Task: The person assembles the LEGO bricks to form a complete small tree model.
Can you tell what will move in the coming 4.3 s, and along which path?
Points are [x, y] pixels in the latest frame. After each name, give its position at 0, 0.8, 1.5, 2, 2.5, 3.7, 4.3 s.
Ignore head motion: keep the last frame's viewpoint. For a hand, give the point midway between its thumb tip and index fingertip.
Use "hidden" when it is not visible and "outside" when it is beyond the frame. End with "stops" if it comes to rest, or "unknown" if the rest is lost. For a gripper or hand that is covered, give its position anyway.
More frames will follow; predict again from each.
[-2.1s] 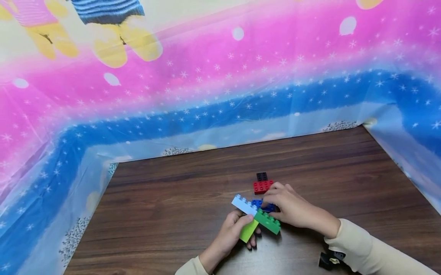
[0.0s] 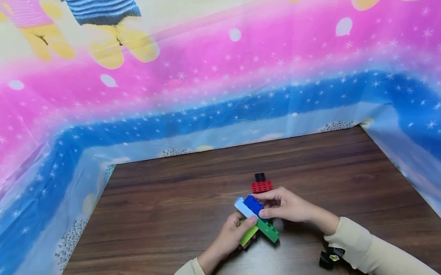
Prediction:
LEGO tree base (lime trunk, light blue and green bricks): [255, 222] [254, 222] [256, 224] [255, 224] [254, 224] [245, 219] [246, 220]
dark blue LEGO brick: [255, 206] [254, 206] [256, 207] [255, 207] [254, 208] [243, 204] [245, 205]
small orange LEGO brick: hidden hidden [271, 192] [271, 192] [271, 192] [276, 213] [262, 208]
right hand: [250, 200] [250, 201] [251, 203] [250, 203] [249, 203] [269, 214] [259, 207]

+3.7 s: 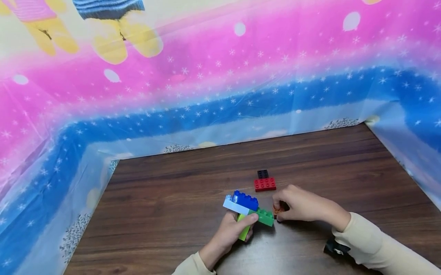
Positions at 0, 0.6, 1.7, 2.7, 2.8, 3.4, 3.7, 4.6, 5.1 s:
small orange LEGO brick: [278, 211] [265, 205] stops
right hand: [272, 211] [262, 204] [258, 206] [259, 207] [258, 207] [259, 208] [259, 208] [259, 199] [263, 186]

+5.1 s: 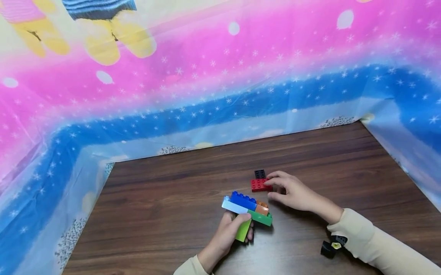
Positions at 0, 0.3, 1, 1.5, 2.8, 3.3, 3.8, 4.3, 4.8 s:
small orange LEGO brick: [262, 209] [263, 209] [267, 216] stops
red LEGO brick: [260, 185] [263, 193] [264, 192] [259, 199] stops
right hand: [260, 186] [262, 197] [258, 188] [253, 194] stops

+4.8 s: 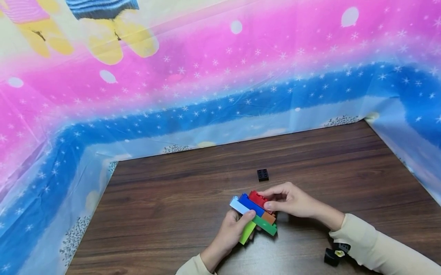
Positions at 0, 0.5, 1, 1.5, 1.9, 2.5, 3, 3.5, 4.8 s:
small black LEGO brick: [263, 175] [263, 175] [263, 175] [263, 175] [263, 175] [267, 192] [265, 192] stops
right hand: [256, 197] [255, 197] [255, 198] [255, 196] [253, 171] [258, 191] stops

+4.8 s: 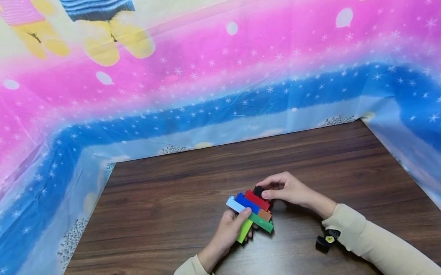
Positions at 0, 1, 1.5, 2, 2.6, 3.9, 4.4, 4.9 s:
LEGO tree base (lime trunk, light blue and green bricks): [248, 218] [249, 220] [249, 222] [247, 214] [259, 216] [266, 209] [265, 206] [264, 206]
dark blue LEGO brick: [247, 203] [248, 205] [249, 207] [243, 198] [253, 201] [257, 196] [257, 192] [255, 192]
small orange LEGO brick: [265, 215] [265, 217] [265, 220] [262, 202] [274, 202] [276, 194] [276, 191] [274, 190]
red LEGO brick: [257, 201] [258, 202] [259, 205] [250, 191] [260, 193] [263, 187] [262, 184] [260, 184]
small black LEGO brick: [260, 192] [261, 194] [262, 197] [252, 183] [259, 184] [261, 178] [261, 176] [259, 175]
left hand: [247, 206] [249, 207] [249, 207] [243, 200] [244, 202] [239, 198] stops
right hand: [254, 188] [255, 191] [257, 194] [251, 193] [261, 201] [269, 190] stops

